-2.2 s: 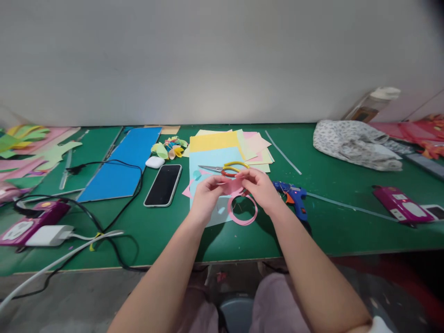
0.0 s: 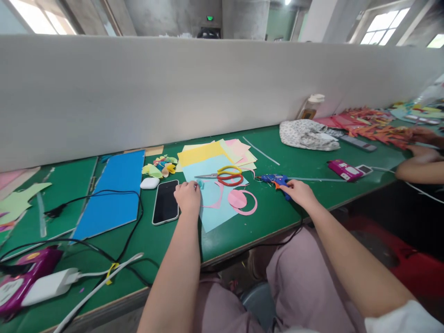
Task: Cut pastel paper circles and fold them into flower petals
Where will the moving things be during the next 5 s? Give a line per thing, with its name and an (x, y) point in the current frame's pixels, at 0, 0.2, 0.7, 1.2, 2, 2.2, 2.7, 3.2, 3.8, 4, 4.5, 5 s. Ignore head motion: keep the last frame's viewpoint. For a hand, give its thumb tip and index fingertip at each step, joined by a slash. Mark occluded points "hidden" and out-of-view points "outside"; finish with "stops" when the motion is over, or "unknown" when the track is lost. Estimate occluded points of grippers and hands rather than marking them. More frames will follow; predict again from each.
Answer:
blue hot glue gun: (280, 182) (280, 182) (282, 182) (287, 180) (289, 175) (289, 173) (288, 173) (305, 161) (283, 174) (280, 175) (277, 178) (259, 201)
small light blue paper petal: (201, 185) (201, 185) (201, 185) (201, 185) (201, 185) (201, 185) (201, 185) (201, 185) (201, 185) (201, 185) (197, 192) (216, 204)
right hand: (280, 186)/(284, 189) (282, 185)/(286, 187) (283, 186)/(283, 186) (288, 181)/(286, 182) (292, 178)/(288, 180) (292, 177)/(290, 180) (291, 178)/(292, 180) (304, 170)/(303, 174) (278, 185)/(274, 184) (274, 186)/(271, 185) (272, 191)/(267, 191) (252, 213)/(252, 220)

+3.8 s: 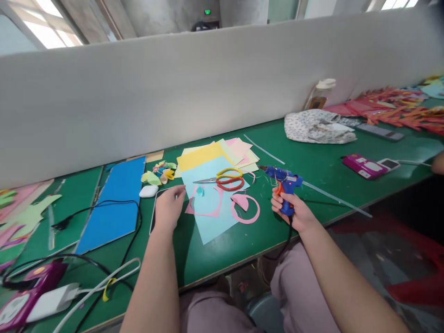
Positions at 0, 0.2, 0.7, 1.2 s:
blue hot glue gun: (286, 179) (283, 180) (280, 184) (261, 213)
small light blue paper petal: (200, 191) (200, 191) (194, 200) (210, 215)
left hand: (186, 189)/(187, 187) (198, 191)/(195, 187) (198, 197)/(201, 197) (197, 215)/(202, 217)
right hand: (280, 192)/(277, 190) (276, 193)/(273, 191) (274, 200)/(269, 199) (250, 227)/(252, 232)

